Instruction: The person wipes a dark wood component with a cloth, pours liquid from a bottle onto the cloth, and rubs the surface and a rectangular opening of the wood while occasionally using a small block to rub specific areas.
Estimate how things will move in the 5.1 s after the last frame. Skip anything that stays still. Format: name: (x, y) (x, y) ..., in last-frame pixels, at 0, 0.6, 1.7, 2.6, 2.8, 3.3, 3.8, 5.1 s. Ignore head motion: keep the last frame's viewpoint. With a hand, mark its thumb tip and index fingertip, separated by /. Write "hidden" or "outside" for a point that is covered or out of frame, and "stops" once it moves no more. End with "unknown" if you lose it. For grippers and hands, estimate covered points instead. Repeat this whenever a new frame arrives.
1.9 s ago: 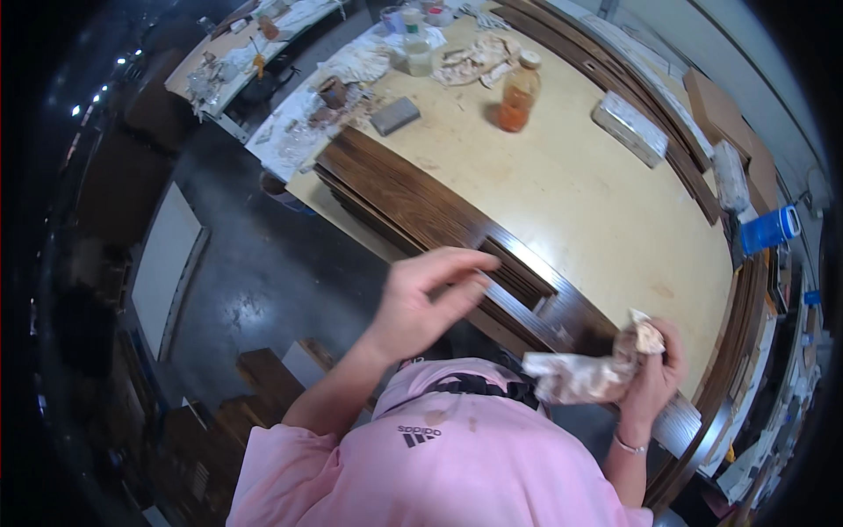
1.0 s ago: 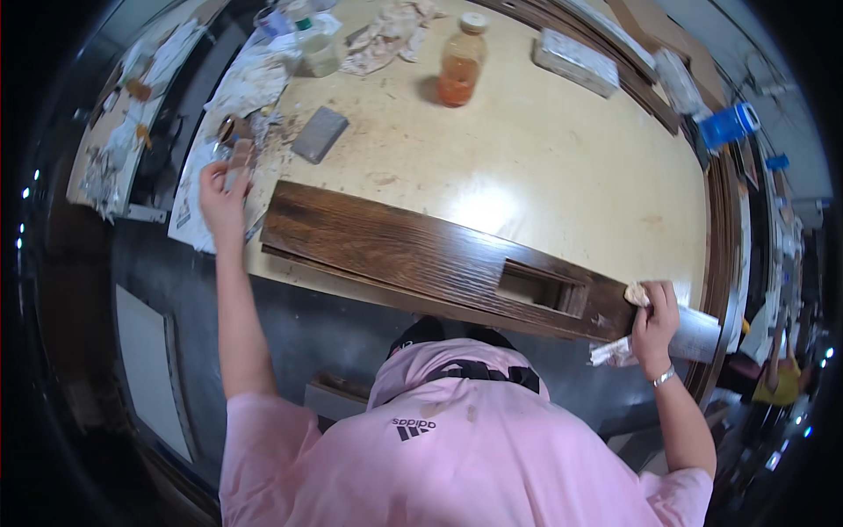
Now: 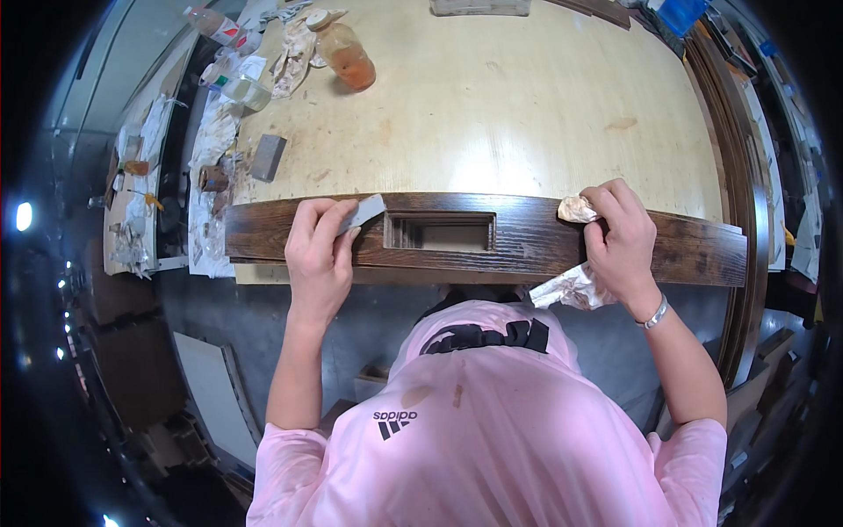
stained white cloth: (577, 270) (576, 274) (555, 264) (596, 289) (605, 280) (599, 274) (598, 272) (609, 266)
thin gray sanding block: (360, 213) (308, 185) (286, 170) (293, 166) stops
left hand: (348, 230)/(353, 205) (306, 196)/(298, 172) (299, 170)/(292, 155) (293, 170)/(286, 155) (292, 173)/(286, 158) (295, 175)/(290, 161) (301, 172)/(296, 155) (302, 172)/(296, 155)
right hand: (601, 221)/(590, 201) (600, 215)/(589, 198) (552, 166)/(531, 158) (523, 251)/(527, 249) (531, 249)/(539, 242) (515, 255)/(531, 251) (526, 251)/(527, 249) (611, 236)/(620, 234)

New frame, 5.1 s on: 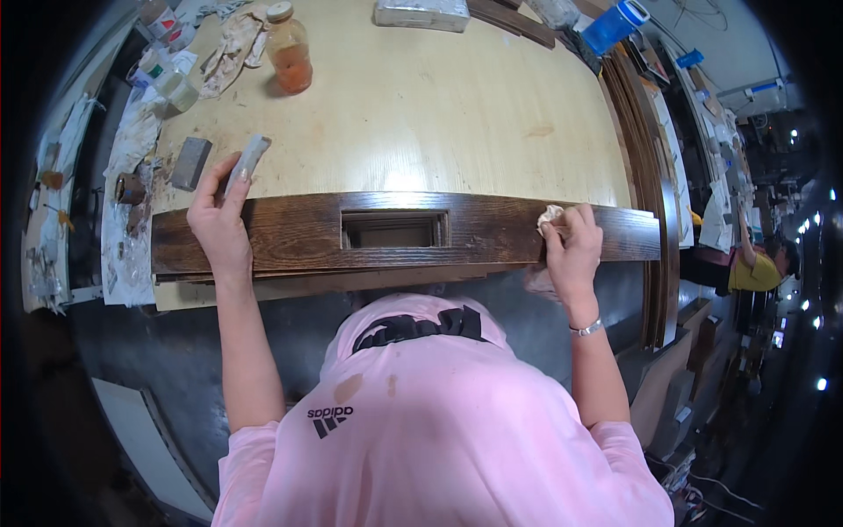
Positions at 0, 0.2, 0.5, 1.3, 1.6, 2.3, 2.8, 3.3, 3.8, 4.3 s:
stained white cloth: (545, 250) (539, 235) (540, 257) (509, 247) (548, 247) (593, 278) (540, 242) (547, 243) (492, 217) (362, 192)
thin gray sanding block: (246, 162) (240, 165) (122, 198) hidden hidden hidden hidden hidden hidden hidden
left hand: (241, 173)/(233, 155) (252, 176)/(245, 157) (137, 203)/(141, 193) (270, 181)/(268, 161) (307, 195)/(303, 184) (296, 185)/(288, 178) (442, 253)/(444, 220) (492, 250)/(488, 243) (380, 189)/(387, 191) (216, 131)/(228, 133)
right hand: (544, 225)/(554, 223) (526, 215)/(531, 212) (532, 218)/(542, 220) (468, 236)/(481, 223) (517, 234)/(530, 231) (639, 257)/(634, 241) (564, 199)/(548, 186) (571, 204)/(546, 184) (524, 175)/(515, 165) (423, 124)/(406, 124)

